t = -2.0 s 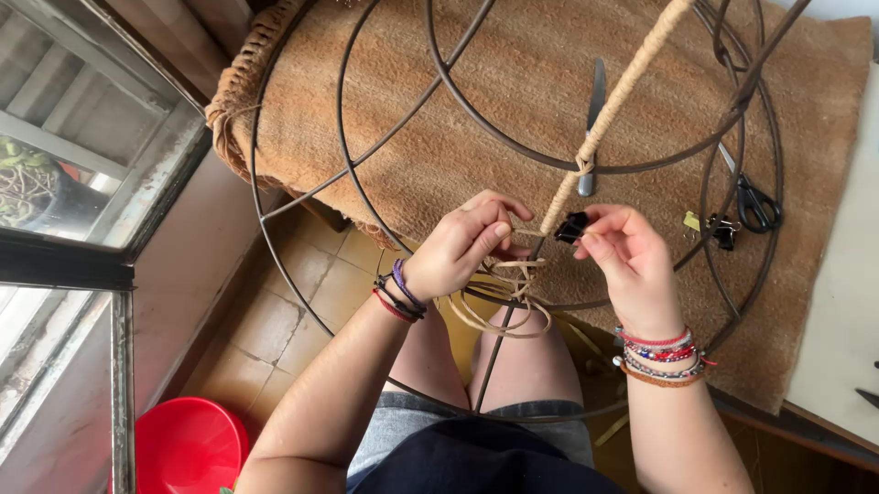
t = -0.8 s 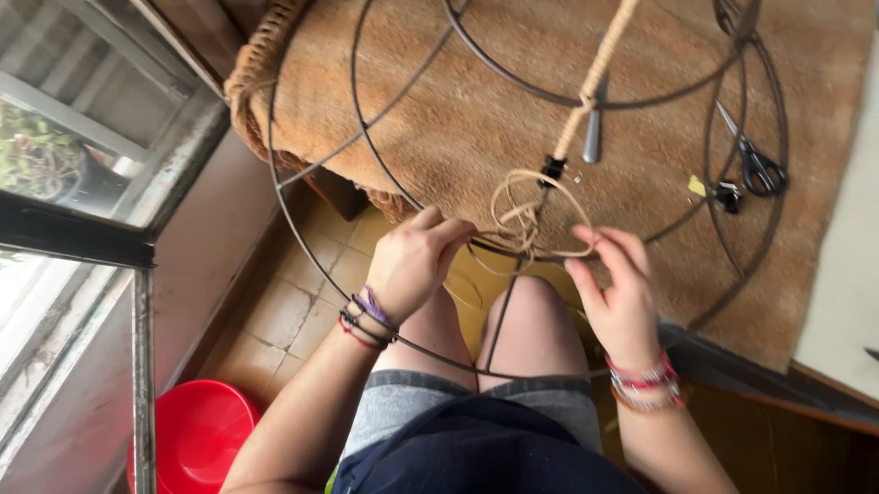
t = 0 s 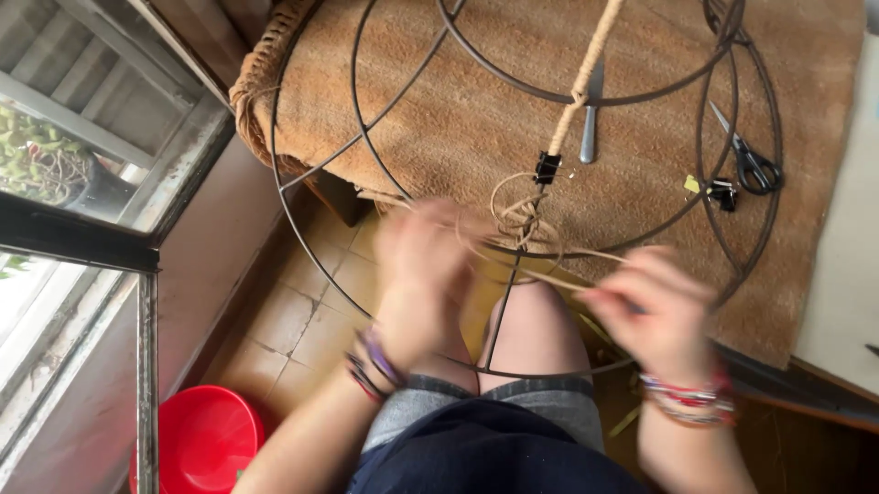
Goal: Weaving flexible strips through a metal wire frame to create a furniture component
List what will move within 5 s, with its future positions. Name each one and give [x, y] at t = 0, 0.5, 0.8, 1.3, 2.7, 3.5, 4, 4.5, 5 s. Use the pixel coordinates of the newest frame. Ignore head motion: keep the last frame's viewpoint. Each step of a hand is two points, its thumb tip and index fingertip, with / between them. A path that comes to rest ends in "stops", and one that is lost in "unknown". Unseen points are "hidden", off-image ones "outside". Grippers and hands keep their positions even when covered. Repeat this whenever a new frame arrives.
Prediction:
long tan rattan strip: [515, 254] [479, 280] [510, 252] [490, 234] [523, 253] [494, 276] [501, 261] [496, 245] [482, 267]
left hand: [471, 253]/[491, 229] [487, 270]/[487, 232] [391, 227]/[382, 234] [377, 257]/[380, 229] [397, 237]/[400, 235] [490, 327]/[491, 316] [473, 312]/[456, 257] [379, 252]/[378, 259] [408, 287]/[422, 229]
right hand: [580, 289]/[602, 299] [585, 292]/[603, 296] [671, 276]/[682, 275] [643, 295]/[645, 282] [671, 251]/[664, 269] [547, 309]/[538, 298] [605, 285]/[604, 274] [621, 272]/[626, 260] [558, 290]/[565, 280]

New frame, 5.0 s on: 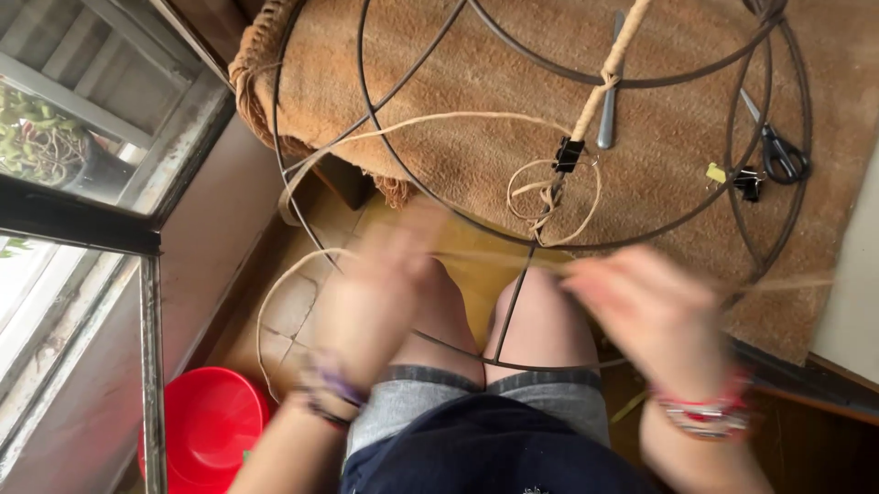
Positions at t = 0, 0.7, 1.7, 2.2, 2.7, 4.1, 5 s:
long tan rattan strip: [494, 261] [537, 236] [535, 263] [526, 266] [519, 230] [509, 238] [519, 227]
left hand: [417, 280]/[432, 220] [537, 288]/[548, 259] [448, 219]/[434, 176] [381, 223]/[359, 180] [376, 224]/[364, 235] [399, 241]/[386, 253] [516, 281]/[525, 264]
right hand: [575, 286]/[582, 276] [575, 227]/[580, 227] [636, 273]/[636, 267] [630, 277]/[641, 275] [656, 270]/[674, 266] [638, 261]/[640, 247] [570, 235]/[569, 236]

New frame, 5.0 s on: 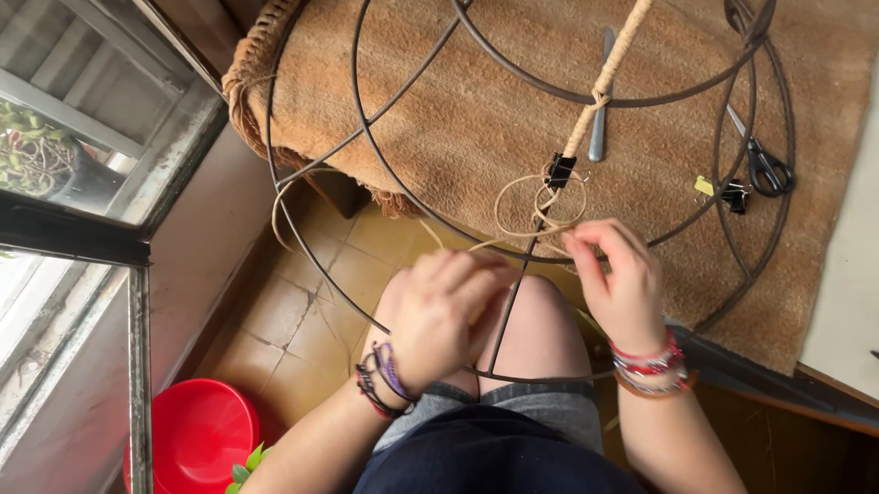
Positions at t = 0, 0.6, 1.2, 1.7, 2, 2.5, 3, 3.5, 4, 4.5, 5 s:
long tan rattan strip: [515, 240] [551, 267] [527, 281] [534, 275] [537, 246] [531, 246] [524, 254] [500, 263] [513, 230] [536, 229] [533, 281]
left hand: [512, 294]/[521, 278] [512, 286]/[536, 255] [505, 344]/[501, 322] [468, 361]/[495, 283] [506, 306]/[517, 251] [558, 339]/[544, 303] [479, 320]/[496, 317] [406, 247]/[395, 267] [476, 231]/[498, 220] [544, 209]/[532, 215] [500, 290]/[491, 277]
right hand: [565, 248]/[564, 249] [625, 280]/[638, 287] [585, 306]/[580, 308] [638, 293]/[627, 298] [571, 311]/[577, 300] [549, 314]/[556, 305] [591, 304]/[591, 291] [631, 277]/[633, 266] [597, 227]/[593, 220] [567, 246]/[566, 238] [621, 272]/[615, 291]

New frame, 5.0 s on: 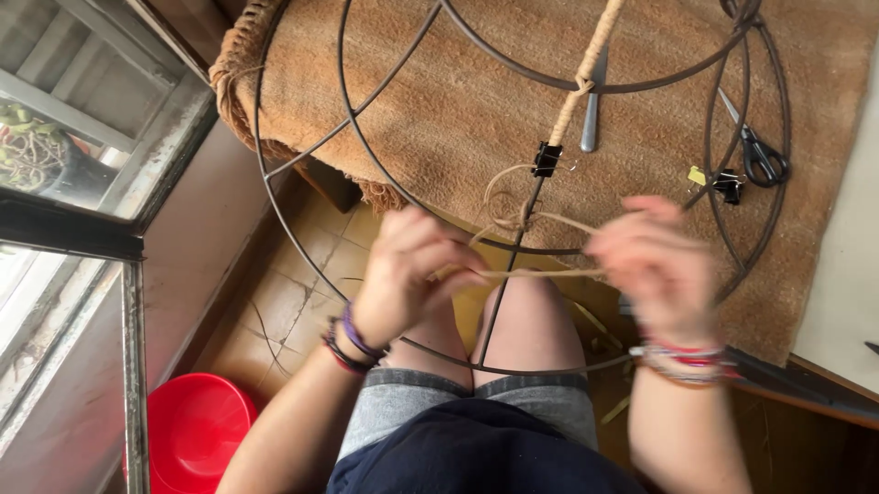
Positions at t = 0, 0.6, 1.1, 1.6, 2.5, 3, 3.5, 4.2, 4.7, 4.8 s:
long tan rattan strip: [522, 272] [519, 279] [507, 254] [504, 267] [504, 267] [495, 250] [491, 256] [493, 264] [474, 244] [480, 242]
left hand: [488, 281]/[479, 268] [454, 284]/[451, 284] [386, 249]/[402, 248] [419, 267]/[417, 269] [408, 276]/[400, 283] [402, 274]/[426, 253] [437, 269]/[448, 257] [455, 275]/[445, 242] [429, 263]/[433, 244] [456, 274]/[459, 252]
right hand: [610, 262]/[606, 282] [724, 274]/[696, 301] [760, 265]/[713, 287] [681, 255]/[668, 285] [695, 247]/[698, 292] [593, 266]/[606, 267] [624, 296]/[626, 291] [591, 294]/[596, 281] [555, 190]/[540, 172] [543, 189]/[522, 179]

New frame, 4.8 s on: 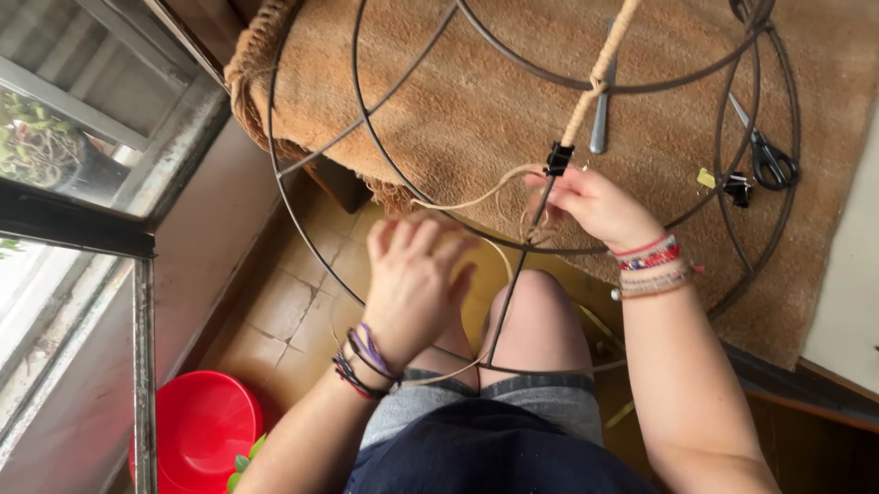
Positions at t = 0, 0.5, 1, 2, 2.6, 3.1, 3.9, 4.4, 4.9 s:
long tan rattan strip: [494, 244] [536, 208] [508, 205] [504, 201] [520, 202] [536, 207] [465, 235] [528, 230] [512, 205]
left hand: [471, 275]/[474, 253] [576, 299]/[567, 296] [520, 302]/[533, 299] [546, 312]/[556, 309] [499, 340]/[479, 345] [537, 320]/[543, 307] [343, 236]/[344, 217] [524, 257]/[513, 255] [515, 304]/[516, 304]
right hand: [556, 192]/[536, 182] [515, 329]/[504, 319] [534, 355]/[542, 354] [501, 361]/[506, 358] [583, 283]/[556, 273] [536, 316]/[540, 274] [564, 308]/[563, 303] [552, 216]/[545, 213] [607, 260]/[563, 237]

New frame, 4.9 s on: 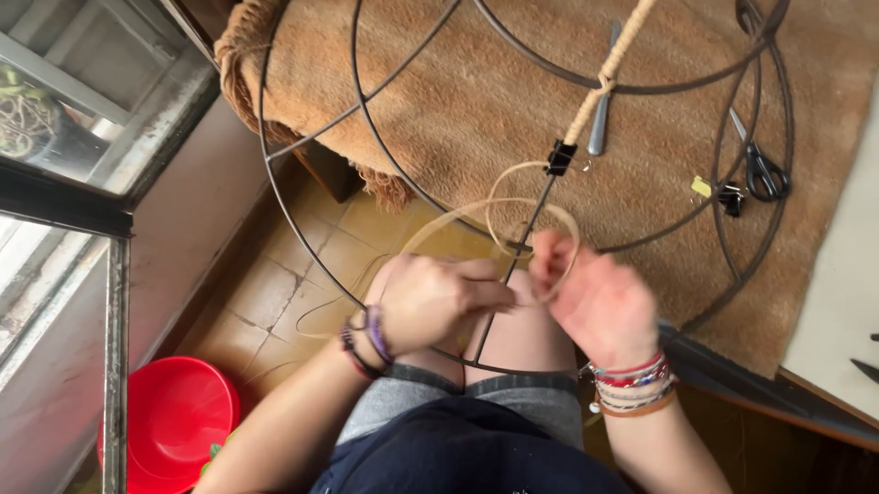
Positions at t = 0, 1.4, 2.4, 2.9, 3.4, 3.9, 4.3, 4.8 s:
long tan rattan strip: [515, 203] [483, 175] [527, 220] [522, 218] [503, 211] [494, 216] [485, 192] [498, 215]
left hand: [513, 304]/[513, 304] [482, 300]/[475, 307] [498, 356]/[480, 350] [515, 332]/[506, 334] [513, 304]/[543, 287] [530, 315]/[561, 310] [503, 341]/[498, 340] [533, 291]/[541, 280]
right hand: [607, 264]/[563, 239] [550, 211]/[539, 195] [641, 260]/[609, 258] [606, 283]/[570, 278] [569, 302]/[554, 323] [515, 360]/[503, 367] [567, 288]/[523, 285] [479, 372]/[471, 369]

